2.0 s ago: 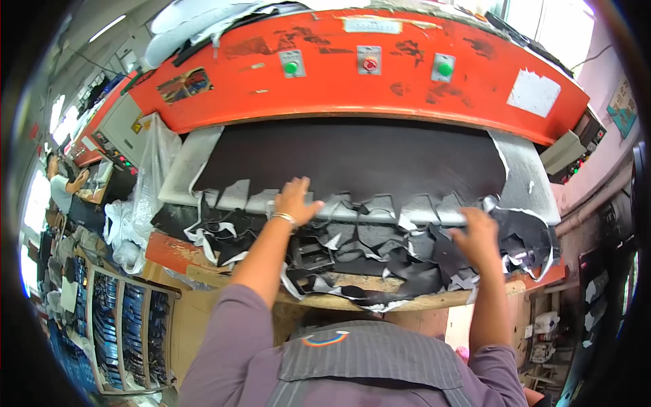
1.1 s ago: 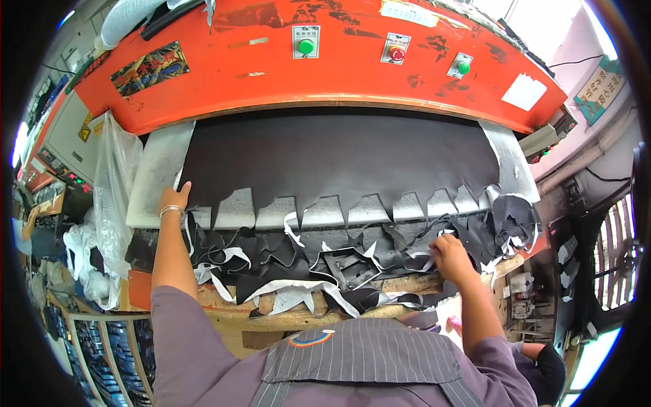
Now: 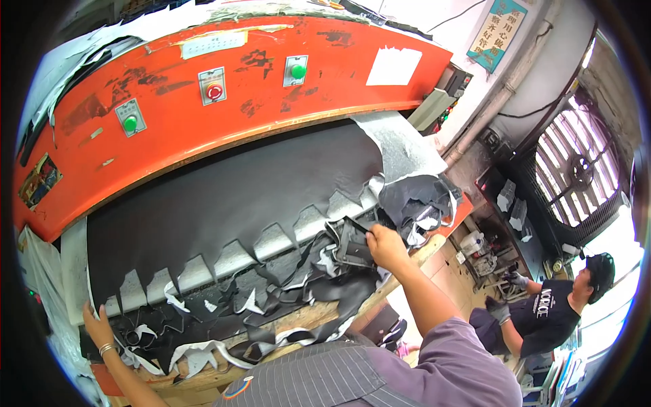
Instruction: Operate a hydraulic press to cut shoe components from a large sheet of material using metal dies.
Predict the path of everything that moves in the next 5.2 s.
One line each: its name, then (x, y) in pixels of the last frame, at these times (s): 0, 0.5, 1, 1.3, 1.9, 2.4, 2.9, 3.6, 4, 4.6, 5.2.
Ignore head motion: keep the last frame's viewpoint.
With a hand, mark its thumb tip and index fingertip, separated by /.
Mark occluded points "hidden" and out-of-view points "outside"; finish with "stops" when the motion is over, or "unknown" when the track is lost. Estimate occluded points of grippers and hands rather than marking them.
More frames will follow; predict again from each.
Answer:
metal cutting die: (356, 244) (362, 250) (362, 250) (362, 250) (368, 255) (396, 247) (329, 185) stops
large black leather sheet: (234, 209) (248, 199) (256, 199) (261, 198) (258, 209) stops
left hand: (100, 308)/(89, 302) (288, 233)/(271, 244) (295, 228)/(282, 238) (295, 234)/(281, 242) (387, 209)/(385, 195) (354, 244)/(352, 223) (343, 234)/(335, 220) (348, 228)/(335, 215) (347, 227)/(333, 214) (353, 231)/(338, 218) (355, 230)/(339, 218)
right hand: (367, 234)/(371, 235) (383, 199)/(390, 175) (414, 188)/(414, 178) (451, 210)/(455, 205) (366, 242)/(363, 239) (401, 237)/(390, 230) (344, 179)/(343, 179) (340, 200)/(329, 171) (337, 197)/(329, 168) (343, 193)/(332, 170) (345, 195)/(336, 172)

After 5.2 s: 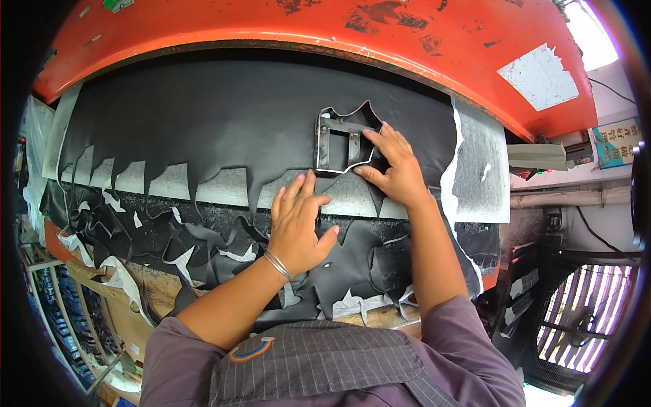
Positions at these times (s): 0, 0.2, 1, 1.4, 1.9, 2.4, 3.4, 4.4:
metal cutting die: (345, 140) (345, 141) (347, 138) (346, 160) hidden hidden (393, 167) (410, 155)
left hand: (334, 229)/(325, 200) (332, 230)/(322, 201) (334, 230)/(324, 206) (156, 128)/(156, 116) unknown
right hand: (358, 172)/(367, 133) (358, 171)/(368, 134) (362, 169)/(371, 134) (390, 172)/(432, 126) (403, 185)/(432, 176) (326, 313)/(330, 296) (390, 201)/(392, 182) (400, 177)/(413, 141)

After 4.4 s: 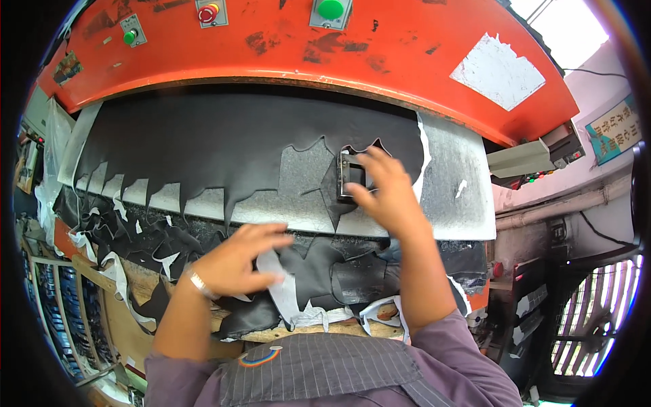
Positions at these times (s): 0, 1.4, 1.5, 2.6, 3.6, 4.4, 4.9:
metal cutting die: (361, 171) (358, 186) (358, 186) hidden (387, 211) (387, 262) (365, 189)
left hand: (278, 280)/(288, 241) (304, 171)/(306, 148) (294, 164)/(293, 141) (276, 320)/(269, 315) (379, 202)/(363, 173) (336, 264)/(335, 259) (345, 260)/(342, 254)
right hand: (353, 191)/(365, 159) (375, 216)/(393, 174) (381, 217)/(406, 175) (315, 329)/(322, 314) (389, 221)/(390, 208) (397, 278)/(392, 277) (375, 221)/(388, 214)

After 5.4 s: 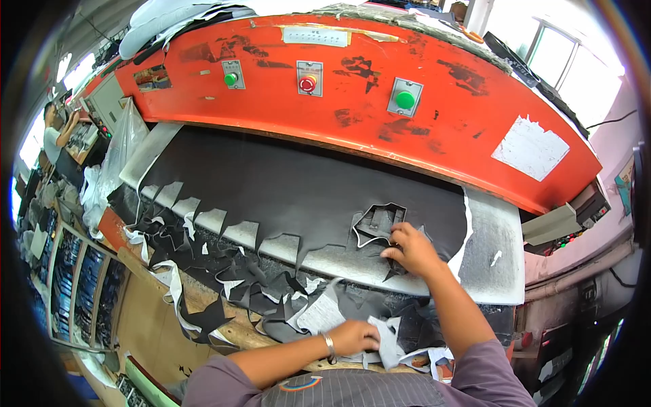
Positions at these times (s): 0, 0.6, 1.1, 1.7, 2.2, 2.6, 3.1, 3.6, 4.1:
metal cutting die: (378, 226) (383, 216) (422, 196) (423, 190) (423, 193) (408, 215) (415, 206) (421, 199) (426, 194)
white-backed cut shoe piece: (387, 341) (355, 306) stops
left hand: (379, 343)/(378, 339) (325, 305)/(324, 293) (378, 250)/(375, 239) (404, 221)/(396, 188) (404, 222)/(397, 188) (232, 136)/(237, 140) (216, 230)/(214, 238) (297, 343)/(291, 343) (326, 268)/(324, 267)
right hand: (389, 246)/(396, 235) (381, 244)/(392, 233) (427, 213)/(434, 209) (426, 213)/(433, 206) (427, 215)/(435, 206) (428, 217)/(444, 200) (356, 306)/(377, 298) (359, 361)/(360, 354) (388, 207)/(413, 190)

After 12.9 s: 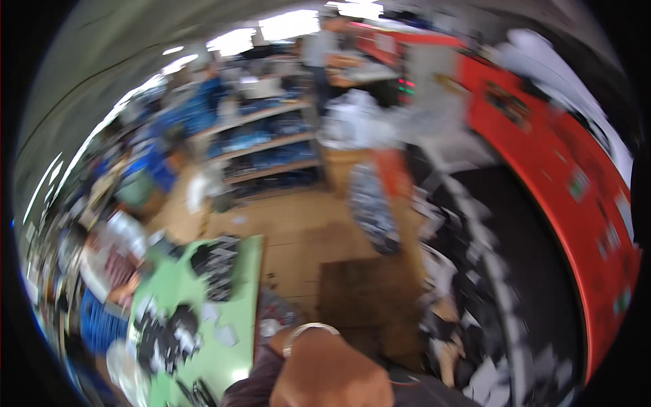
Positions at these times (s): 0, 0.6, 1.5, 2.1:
metal cutting die: hidden (556, 336) (564, 318) (554, 323)
left hand: outside (539, 315)/(543, 308) (547, 323)/(557, 304) (547, 284)/(546, 277)
right hand: (531, 401)/(540, 395) (547, 349)/(551, 352) (551, 340)/(568, 339) (553, 353)/(561, 354)

